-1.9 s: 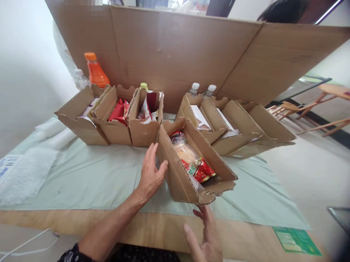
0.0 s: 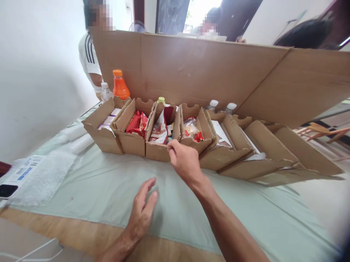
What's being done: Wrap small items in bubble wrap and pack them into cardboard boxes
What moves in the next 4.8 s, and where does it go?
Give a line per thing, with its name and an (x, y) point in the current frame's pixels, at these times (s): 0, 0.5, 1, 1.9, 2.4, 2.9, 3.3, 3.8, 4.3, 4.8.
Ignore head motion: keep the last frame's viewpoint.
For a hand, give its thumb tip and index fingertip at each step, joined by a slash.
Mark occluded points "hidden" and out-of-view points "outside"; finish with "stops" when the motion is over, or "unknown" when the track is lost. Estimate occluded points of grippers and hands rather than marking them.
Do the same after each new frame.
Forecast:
cardboard box with white and maroon pouch: (162, 132) (198, 241) (211, 197) (204, 170) stops
wide bubble wrap sheet: (44, 178) (44, 178) (44, 178) (44, 178) (43, 175) (54, 172) (134, 229) outside (174, 228) (165, 240)
left hand: (154, 189)/(155, 180) (140, 217)/(134, 193) (167, 218)/(159, 190) (165, 212)/(163, 183) (71, 171)/(63, 161) (41, 178)/(50, 176) (124, 213)/(131, 214) (148, 232)/(143, 243) (158, 236)/(168, 224) outside
right hand: (170, 149)/(167, 149) outside/(294, 247) (216, 229)/(216, 218) (220, 210)/(226, 200) unknown

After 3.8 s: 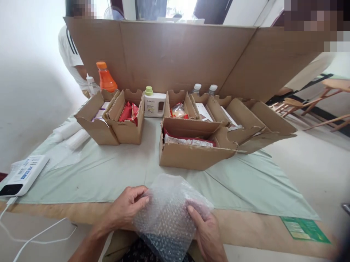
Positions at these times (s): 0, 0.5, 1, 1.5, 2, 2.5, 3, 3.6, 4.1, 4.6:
wide bubble wrap sheet: (170, 215) (173, 193) (165, 204) (164, 207) (167, 215) (168, 207) (169, 231) (162, 224) (158, 222) (149, 225)
left hand: (150, 196)/(147, 205) (159, 201)/(167, 191) (157, 220)/(154, 224) outside/(150, 205) (146, 193)/(147, 195) (148, 193)/(144, 182) (144, 205)/(138, 181) (138, 201)/(135, 180) (133, 194)/(131, 174) (135, 178)/(144, 166)
right hand: (188, 201)/(182, 199) (198, 231)/(191, 222) (191, 247)/(185, 216) (190, 233)/(183, 226) (189, 212)/(191, 216) (186, 201)/(191, 196) (194, 224)/(195, 217) (188, 219)/(188, 201) (184, 222)/(184, 204) (164, 242)/(162, 213)

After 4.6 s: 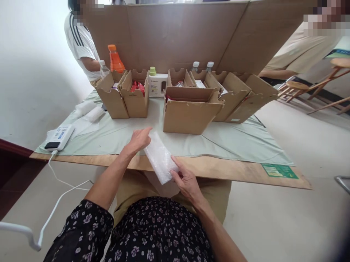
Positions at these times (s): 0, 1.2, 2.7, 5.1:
wide bubble wrap sheet: (160, 157) (159, 146) (184, 140) (192, 98)
left hand: (146, 137)/(153, 129) (152, 156)/(154, 148) (183, 146)/(179, 135) (174, 122)/(170, 107)
right hand: (171, 170)/(168, 157) (167, 164)/(158, 158) (195, 141)/(190, 137) (226, 85)/(228, 91)

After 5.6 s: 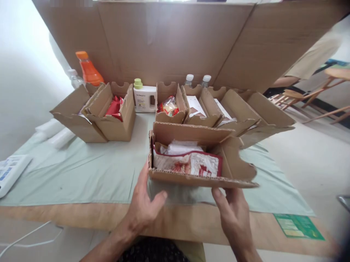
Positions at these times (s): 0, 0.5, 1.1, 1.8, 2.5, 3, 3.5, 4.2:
cardboard box with white and maroon pouch: (194, 157) (224, 171) (119, 148) (139, 117) (138, 107) stops
cardboard box with red snack packets: (112, 112) (112, 112) (112, 112) (112, 112) (112, 112) (118, 161) (155, 159) (172, 139)
wide bubble wrap sheet: (183, 148) (200, 152) (118, 144) (134, 117) (135, 108) stops
left hand: (159, 185)/(148, 160) (171, 198)/(155, 160) (135, 205)/(112, 183) (154, 160)/(141, 140) (117, 175)/(118, 166) (88, 185)/(73, 171) (126, 190)/(112, 169) (61, 145)/(46, 136)

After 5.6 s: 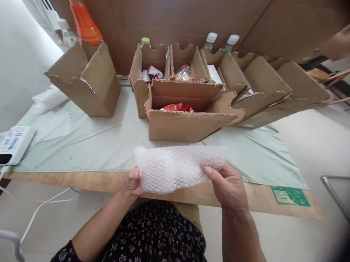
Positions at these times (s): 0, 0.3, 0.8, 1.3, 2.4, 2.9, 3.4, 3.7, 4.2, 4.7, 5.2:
narrow bubble wrap strip: (179, 167) (190, 165) (182, 158) (168, 159) (169, 159) (144, 168) (143, 169) (137, 152) (135, 151) (138, 158) (141, 163)
left hand: (145, 169)/(157, 154) (147, 166)/(145, 158) (132, 164)/(132, 162) (138, 153)/(133, 155) (136, 161)/(130, 152) (116, 132)/(112, 116) (133, 207)/(149, 193) (133, 178)/(137, 177) (129, 167)/(123, 153) (130, 177)/(131, 169) (131, 178)/(132, 170)
right hand: (203, 165)/(200, 162) (226, 165)/(220, 165) (238, 164)/(225, 155) (194, 169)/(191, 159) (208, 156)/(209, 149) (170, 198)/(169, 179) (160, 191)/(161, 178) (183, 188)/(182, 174) (152, 174)/(139, 169) (148, 168)/(141, 165) (144, 174)/(138, 171)

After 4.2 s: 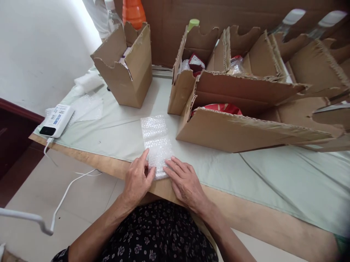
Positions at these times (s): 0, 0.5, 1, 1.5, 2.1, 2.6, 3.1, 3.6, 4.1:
cardboard box with red snack packets: (249, 114) (249, 114) (249, 114) (249, 114) (249, 114) (249, 114) (249, 114) (246, 127) (337, 158)
narrow bubble wrap strip: (157, 148) (160, 157) (163, 163) (163, 155) (201, 196) (257, 120) (257, 127) (259, 134) (330, 160)
left hand: (152, 165)/(148, 148) (152, 175)/(155, 168) (153, 178)/(156, 170) (147, 171)/(142, 155) (193, 195)/(201, 163) (204, 129)/(218, 119) (200, 132)/(215, 109) (207, 157)/(195, 131) (212, 179)/(196, 135)
right hand: (175, 177)/(161, 169) (174, 172)/(167, 166) (169, 177)/(162, 172) (170, 165)/(166, 159) (221, 200)/(219, 194) (277, 113)/(293, 115) (268, 114)/(287, 124) (267, 163)/(263, 158) (306, 194)/(325, 170)

